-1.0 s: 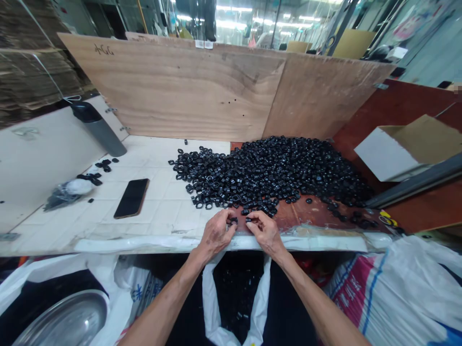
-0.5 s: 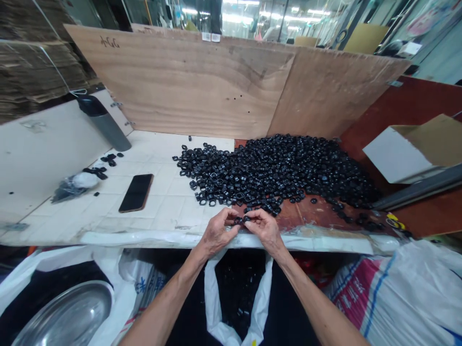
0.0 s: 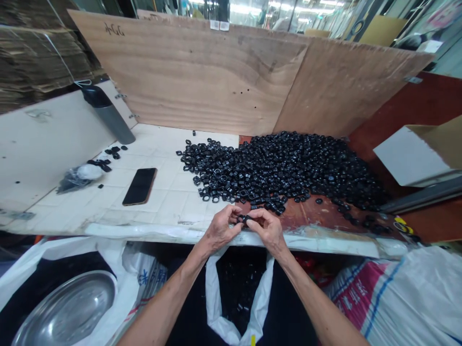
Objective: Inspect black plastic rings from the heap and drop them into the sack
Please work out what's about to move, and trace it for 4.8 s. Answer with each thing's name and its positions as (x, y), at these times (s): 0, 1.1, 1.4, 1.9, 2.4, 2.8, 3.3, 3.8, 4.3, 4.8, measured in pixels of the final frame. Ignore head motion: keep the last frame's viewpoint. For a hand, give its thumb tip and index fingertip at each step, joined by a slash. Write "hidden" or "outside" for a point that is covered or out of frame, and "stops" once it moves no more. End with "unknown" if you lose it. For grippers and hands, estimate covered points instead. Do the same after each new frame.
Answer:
left hand: (241, 224)/(242, 213) (243, 225)/(244, 218) (243, 224)/(244, 218) (242, 225)/(245, 218) (242, 221)/(244, 216) (242, 222)/(244, 216) (241, 220)/(244, 216) (242, 222)/(244, 217) (243, 227)/(244, 223) (253, 213)/(257, 209)
right hand: (249, 221)/(251, 217) (245, 221)/(245, 219) (246, 220)/(247, 225) (248, 219)/(246, 228) (246, 220)/(243, 221) (246, 220)/(245, 220) (247, 221)/(245, 222) (246, 221)/(244, 220) (246, 227)/(245, 226) (265, 214)/(260, 208)

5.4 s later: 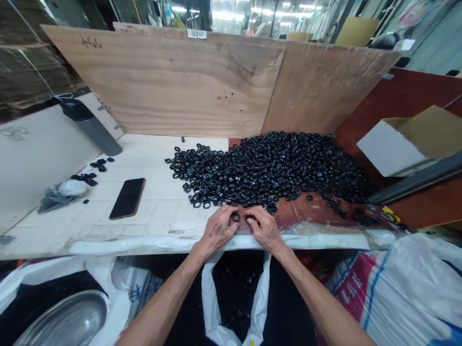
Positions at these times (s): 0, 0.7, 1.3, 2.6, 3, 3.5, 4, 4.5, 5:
right hand: (251, 218)/(245, 215) (241, 223)/(242, 215) (244, 219)/(242, 211) (241, 218)/(239, 218) (240, 220)/(239, 219) (240, 219)/(240, 223) (242, 220)/(239, 218) (241, 221)/(239, 214) (242, 219)/(240, 219)

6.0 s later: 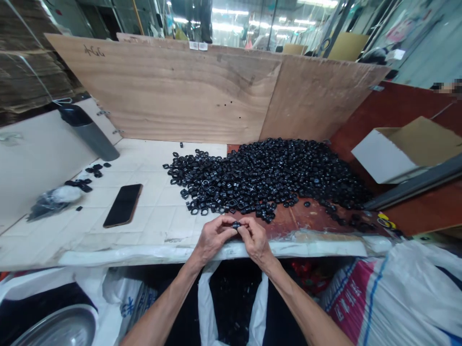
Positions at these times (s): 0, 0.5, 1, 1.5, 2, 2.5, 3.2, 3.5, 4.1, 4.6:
black plastic ring: (236, 225) (235, 224) (236, 226) (236, 232) (236, 249) hidden hidden hidden hidden hidden
black plastic ring: hidden hidden hidden hidden hidden hidden hidden (224, 225) (225, 223) (220, 216)
left hand: (236, 230)/(237, 224) (235, 228)/(236, 222) (237, 230)/(237, 224) (236, 236)/(237, 229) (229, 254)/(237, 245) (234, 269)/(239, 261) (226, 224)/(225, 219) (225, 228)/(227, 222) (228, 229)/(227, 221) (224, 222)/(220, 213)
right hand: (241, 227)/(239, 228) (240, 228)/(239, 229) (240, 229)/(238, 228) (239, 226)/(241, 236) (236, 240)/(242, 251) (255, 235)/(260, 238) (252, 221)/(253, 210) (243, 227)/(240, 219) (242, 225)/(237, 223) (227, 214)/(223, 208)

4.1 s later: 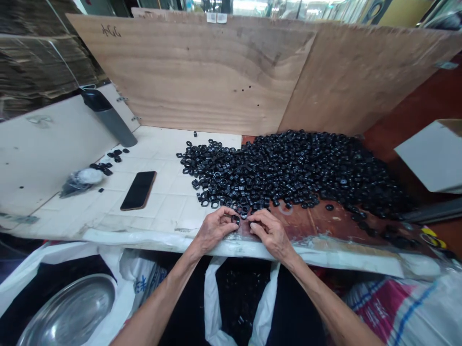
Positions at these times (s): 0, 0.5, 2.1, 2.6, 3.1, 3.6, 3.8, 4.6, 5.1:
black plastic ring: (235, 219) (230, 212) (230, 219) (231, 217) (232, 217) (223, 213) (224, 213) (230, 221) (231, 222)
left hand: (238, 226)/(237, 217) (234, 219)/(230, 209) (236, 226)/(231, 214) (231, 222)/(229, 214) (232, 221)/(229, 214) (226, 216)/(222, 210) (227, 216)/(223, 210) (230, 226)/(231, 217) (229, 227)/(229, 218)
right hand: (253, 224)/(248, 220) (238, 211)/(234, 203) unknown

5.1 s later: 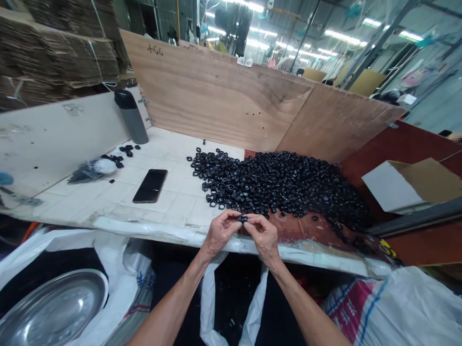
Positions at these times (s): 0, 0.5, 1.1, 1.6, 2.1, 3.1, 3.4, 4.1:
black plastic ring: (242, 219) (242, 221) (244, 221) (246, 230) (250, 245) hidden hidden hidden
left hand: (241, 223)/(240, 216) (243, 225)/(245, 220) (243, 225)/(244, 220) (246, 232)/(247, 227) (247, 252)/(250, 245) (247, 275)/(263, 268) (257, 248)/(262, 234) (256, 228)/(254, 220)
right hand: (247, 223)/(247, 224) (247, 221)/(245, 227) (248, 227)/(247, 234) (252, 234)/(249, 231) (253, 248)/(251, 253) (254, 261)/(256, 271) (267, 242)/(265, 242) (266, 228)/(265, 223)

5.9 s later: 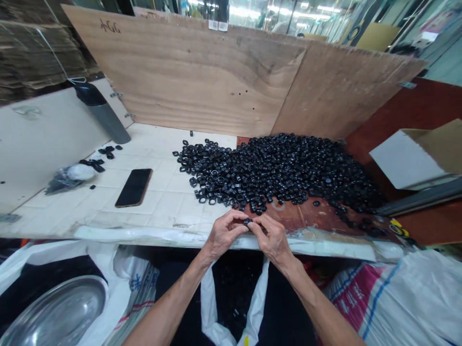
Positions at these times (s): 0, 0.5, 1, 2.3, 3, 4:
left hand: (248, 227)/(248, 219) (247, 226)/(247, 218) (247, 226)/(247, 218) (234, 209)/(238, 206) (239, 218)/(240, 208) (240, 221)/(242, 212)
right hand: (253, 223)/(251, 228) (252, 225)/(251, 229) (252, 227)/(251, 226) (244, 220)/(239, 217) (244, 217)/(243, 211) (245, 219)/(242, 220)

